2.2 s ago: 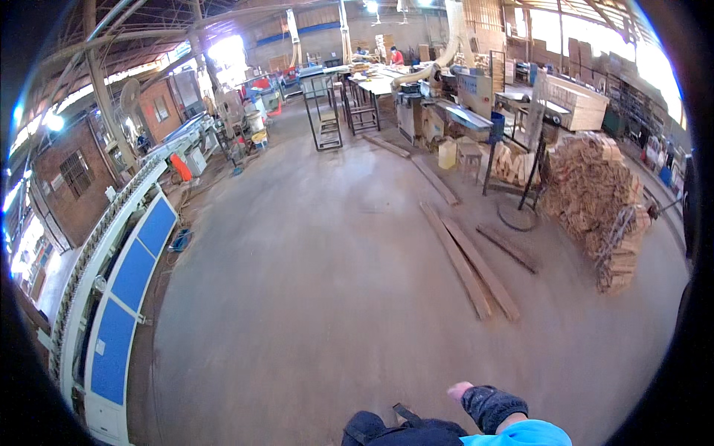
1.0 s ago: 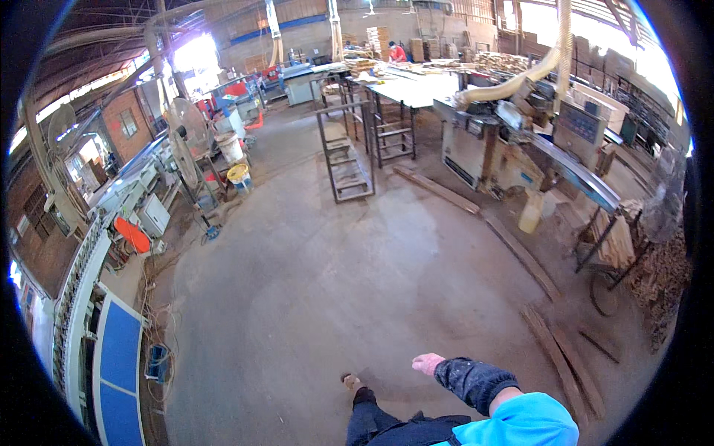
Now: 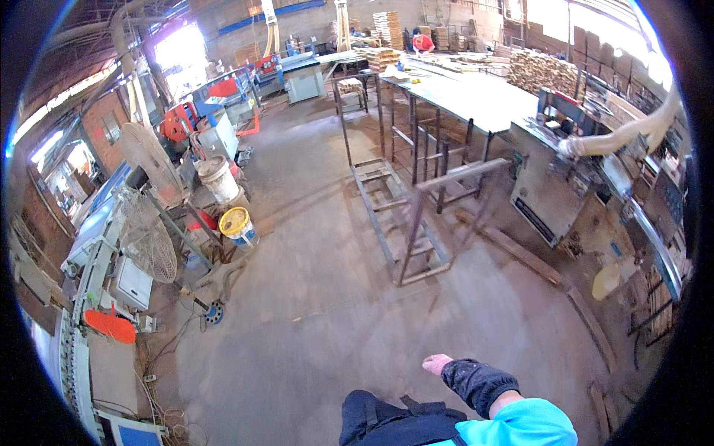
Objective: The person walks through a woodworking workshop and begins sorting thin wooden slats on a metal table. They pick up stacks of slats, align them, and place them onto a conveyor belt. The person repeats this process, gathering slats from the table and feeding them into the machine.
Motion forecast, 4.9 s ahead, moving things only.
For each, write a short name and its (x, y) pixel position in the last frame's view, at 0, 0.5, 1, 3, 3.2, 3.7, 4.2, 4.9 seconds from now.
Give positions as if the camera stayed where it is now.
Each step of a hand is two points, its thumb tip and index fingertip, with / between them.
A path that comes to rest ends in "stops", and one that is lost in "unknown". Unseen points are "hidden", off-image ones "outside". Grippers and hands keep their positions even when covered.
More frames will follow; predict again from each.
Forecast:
left hand: (355, 438)/(354, 440) (278, 315)/(275, 317) (271, 235)/(272, 238) (280, 96)/(280, 96) (288, 92)/(287, 93) (295, 95)/(294, 95) (311, 78)/(310, 78) (340, 61)/(341, 63)
right hand: (423, 366)/(424, 363) (388, 320)/(388, 321) (342, 197)/(342, 198) (322, 97)/(323, 98) (321, 77)/(322, 79) (328, 95)/(328, 97) (335, 85)/(336, 86) (356, 76)/(356, 77)

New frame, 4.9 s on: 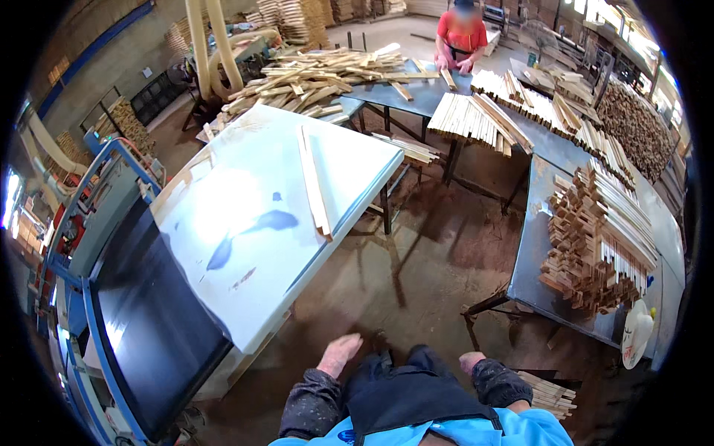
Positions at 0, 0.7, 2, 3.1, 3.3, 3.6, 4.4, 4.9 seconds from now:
wide flat wooden slat: (315, 184) (373, 145) (586, 187) stops
brown-edged wooden slat: hidden (497, 109) (497, 109) (497, 109) (495, 107) (497, 108) (513, 101) (513, 101)
thin pale wooden slat: hidden (514, 107) (514, 107) (502, 100) (500, 103) (504, 103) (516, 129) (510, 118)
small bunch of wooden slats: hidden (520, 103) (520, 103) (513, 99) (511, 102) (511, 100) (529, 120) (526, 116)
left hand: (359, 342)/(361, 341) (359, 175)/(357, 174) (523, 179)/(522, 182) (507, 136)/(505, 142) (509, 135)/(507, 139) (511, 135)/(507, 142) (520, 158)/(514, 163) (512, 144)/(508, 147)
right hand: (467, 365)/(468, 366) (458, 245)/(454, 245) (638, 260)/(635, 271) (518, 136)/(524, 127) (520, 138)/(523, 129) (523, 136)/(525, 130) (524, 147)/(528, 153) (521, 140)/(518, 144)

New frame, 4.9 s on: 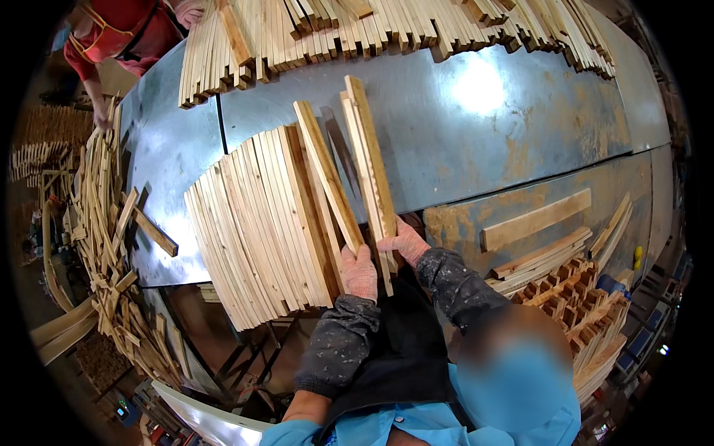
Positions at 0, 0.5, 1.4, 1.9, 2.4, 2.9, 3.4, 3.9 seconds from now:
row of pale wooden slats: (264, 229) (264, 229) (264, 229) (264, 229) (264, 229) (277, 224) stops
thin pale wooden slat: (329, 178) (331, 181) (319, 196) hidden hidden hidden hidden hidden
small bunch of wooden slats: (366, 184) (349, 190) (339, 184) (348, 195) (340, 183) hidden hidden hidden
rough-edged tan wooden slat: (373, 162) (369, 183) (358, 172) (531, 223) (521, 229) stops
left hand: (365, 247)/(360, 243) (361, 242)/(357, 235) (368, 246)/(346, 238) (366, 242)/(347, 230) (364, 262)/(361, 255) (229, 279)/(212, 275) (235, 270)/(220, 264) (328, 231)/(313, 206)
right hand: (380, 246)/(377, 216) (379, 249)/(371, 229) (376, 246)/(388, 219) (478, 251)/(504, 246) (347, 227)/(357, 207) (347, 228)/(362, 200) (346, 240)/(357, 211) (341, 239)/(343, 216)

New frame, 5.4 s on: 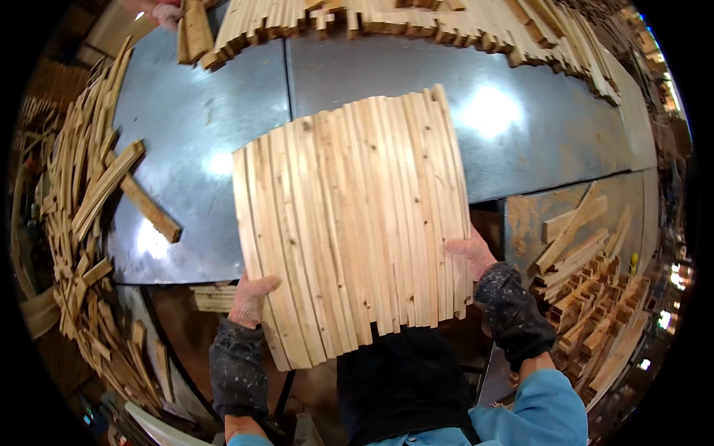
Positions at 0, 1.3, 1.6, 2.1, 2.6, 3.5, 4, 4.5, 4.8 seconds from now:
row of pale wooden slats: (355, 223) (301, 443) (290, 444) outside outside outside stops
left hand: (276, 280)/(274, 255) outside/(294, 442) outside outside outside outside outside outside outside
right hand: (447, 246)/(444, 214) (370, 434)/(325, 393) (314, 428)/(290, 408) (275, 444)/(259, 428) outside outside outside outside outside

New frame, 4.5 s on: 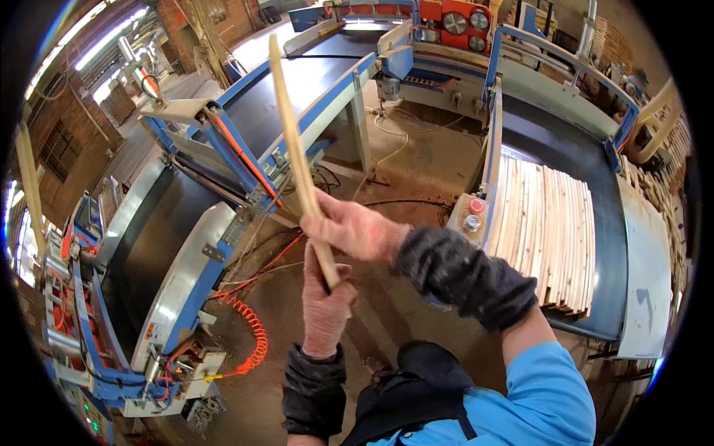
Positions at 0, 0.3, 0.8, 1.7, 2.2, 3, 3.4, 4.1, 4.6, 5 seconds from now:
long pale wooden slat: (298, 167) (294, 169) (291, 75) (331, 27) (326, 30) (323, 26) (321, 26) (325, 24) (333, 27) (335, 25)
left hand: (352, 281)/(324, 243) (303, 231)/(310, 223) (303, 107)/(301, 105) (332, 36)/(335, 39) (329, 34)/(328, 37) (325, 33)/(319, 36) (324, 34)/(319, 36) (328, 30)/(323, 32) (332, 35)/(332, 36) (337, 34)/(332, 34)
right hand: (310, 218)/(311, 200) (337, 181)/(335, 189) (317, 225)/(319, 229) (367, 108)/(361, 119) (383, 83)/(375, 94) (376, 62)/(372, 75) (372, 60)/(369, 77) unknown

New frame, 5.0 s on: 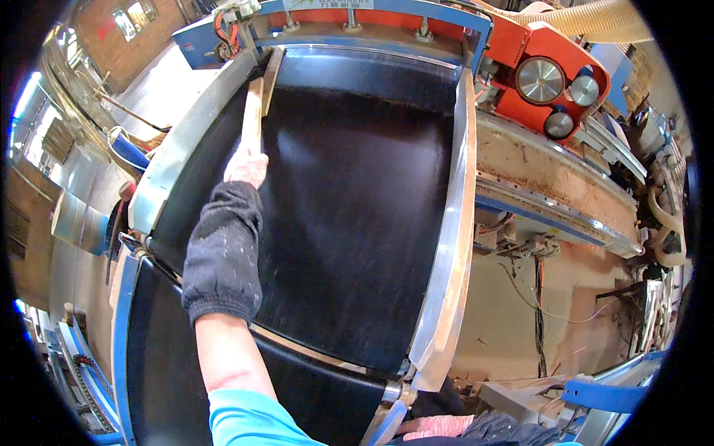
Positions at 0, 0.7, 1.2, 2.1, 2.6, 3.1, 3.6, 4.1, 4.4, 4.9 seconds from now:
long pale wooden slat: (252, 123) (282, 110) (391, 149) (608, 252) (551, 345) hidden hidden hidden hidden hidden
darker tan wooden slat: (271, 80) (295, 75) (400, 93) (418, 106) (389, 123) (616, 274) hidden hidden hidden hidden
left hand: (263, 156)/(251, 151) (295, 149)/(295, 146) (395, 202)/(377, 181) (454, 167)/(433, 139) (414, 152)/(408, 163) outside/(554, 442) unknown

